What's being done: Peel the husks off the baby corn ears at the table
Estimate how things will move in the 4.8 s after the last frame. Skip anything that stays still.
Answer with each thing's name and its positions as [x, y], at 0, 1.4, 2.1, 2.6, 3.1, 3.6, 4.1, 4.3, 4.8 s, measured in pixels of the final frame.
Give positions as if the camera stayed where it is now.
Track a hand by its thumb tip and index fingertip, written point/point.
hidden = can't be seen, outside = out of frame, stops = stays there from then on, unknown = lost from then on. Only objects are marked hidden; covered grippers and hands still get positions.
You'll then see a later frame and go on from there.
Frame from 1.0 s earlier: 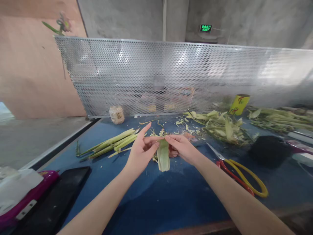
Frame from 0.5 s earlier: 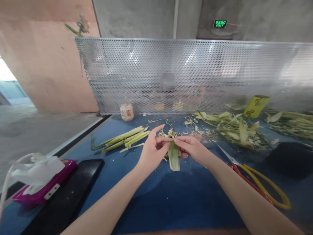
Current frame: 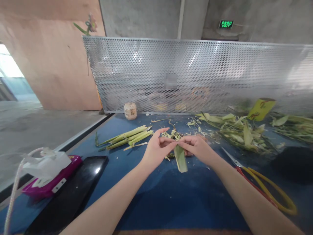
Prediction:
wide green corn husk leaf: [180, 157] [175, 160] [177, 161] [176, 162] [176, 160] [175, 161] [178, 160] stops
left hand: [177, 143]/[170, 130] [170, 148]/[174, 128] [171, 148]/[176, 134] [176, 147]/[171, 133] [175, 149]/[165, 129] [173, 150]/[172, 134] [174, 147]/[173, 136] [174, 148]/[174, 136] [176, 149]/[172, 135]
right hand: [178, 143]/[181, 150] [176, 150]/[175, 152] [176, 147]/[177, 153] [176, 149]/[177, 153] [176, 151]/[174, 152] [175, 147]/[179, 155] [175, 146]/[179, 153] stops

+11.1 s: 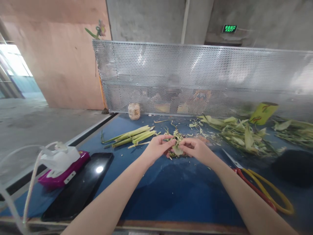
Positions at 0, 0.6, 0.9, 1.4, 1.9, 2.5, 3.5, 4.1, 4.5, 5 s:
wide green corn husk leaf: [178, 149] [178, 150] [177, 148] [178, 147] [176, 147] [176, 147] [176, 146] [175, 145] [186, 138] [187, 138]
left hand: [177, 141]/[175, 138] [179, 149]/[175, 137] [177, 141]/[174, 138] [178, 149]/[173, 136] [177, 150]/[174, 138] [175, 149]/[175, 139] [176, 147]/[172, 137] [175, 147]/[172, 138] [152, 142]/[154, 129] [141, 142]/[144, 132]
right hand: [179, 147]/[181, 152] [178, 146]/[182, 154] [179, 147]/[181, 152] [178, 145]/[183, 154] [178, 147]/[179, 151] [177, 146]/[180, 151] [178, 148]/[180, 150] [178, 146]/[177, 148] [186, 138]/[185, 140] [187, 137]/[187, 138]

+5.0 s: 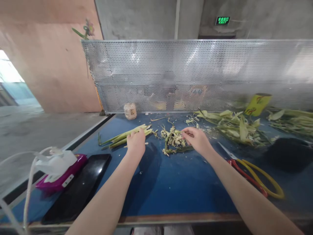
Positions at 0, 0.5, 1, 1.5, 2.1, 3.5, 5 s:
wide green corn husk leaf: [182, 134] [182, 134] [178, 135] [175, 138] [175, 133] [177, 135] [180, 130]
narrow pale husk strip: [135, 145] [143, 127] [156, 130] [164, 130] [169, 136] [172, 144] [169, 132]
left hand: [138, 142]/[140, 131] [138, 139]/[141, 127] [155, 127]/[147, 117] [163, 130]/[159, 116] [163, 136]/[164, 120] [151, 144]/[141, 134] [172, 142]/[153, 119]
right hand: [182, 133]/[182, 134] [182, 133]/[182, 134] [179, 134]/[178, 136] [177, 141]/[175, 140] [180, 133]/[178, 133] [181, 136]/[177, 135] [184, 131]/[183, 129]

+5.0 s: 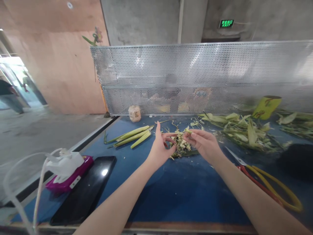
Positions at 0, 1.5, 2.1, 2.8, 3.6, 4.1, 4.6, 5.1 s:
wide green corn husk leaf: [186, 133] [178, 143] [177, 145] [179, 147] stops
narrow pale husk strip: [175, 135] [178, 139] [178, 141] [179, 140] [179, 142] stops
left hand: [178, 146]/[158, 122] [177, 145]/[167, 122] [176, 148]/[169, 123] [179, 151]/[172, 124] [180, 146]/[160, 120] [179, 149]/[166, 122] [179, 148]/[167, 124] [179, 149]/[170, 125]
right hand: [191, 134]/[189, 132] [182, 143]/[180, 146] [179, 146]/[183, 150] [180, 148]/[182, 151] [180, 145]/[182, 152] [180, 147]/[182, 154] stops

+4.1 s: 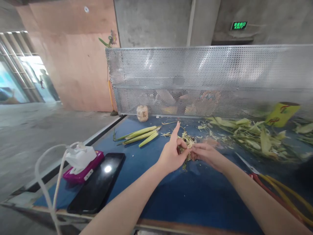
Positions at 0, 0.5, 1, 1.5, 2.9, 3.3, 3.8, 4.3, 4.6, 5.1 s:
wide green corn husk leaf: [189, 149] [189, 149] [189, 149] [188, 146] hidden hidden [183, 143] [184, 139] [185, 140] [182, 142]
narrow pale husk strip: [189, 146] [189, 145] [190, 145] [190, 144] hidden hidden [182, 139] [182, 135] [185, 138] [184, 139]
left hand: [189, 150]/[177, 123] [190, 149]/[178, 124] [189, 150]/[181, 126] [188, 151]/[184, 138] [181, 150]/[182, 137] unknown
right hand: [190, 149]/[192, 156] [190, 148]/[191, 156] [190, 149]/[191, 156] [182, 135]/[184, 139] [124, 144]/[120, 143] [155, 129]/[150, 125] [194, 130]/[195, 127] [195, 141]/[192, 135] [194, 143]/[189, 140] [185, 144]/[178, 143]

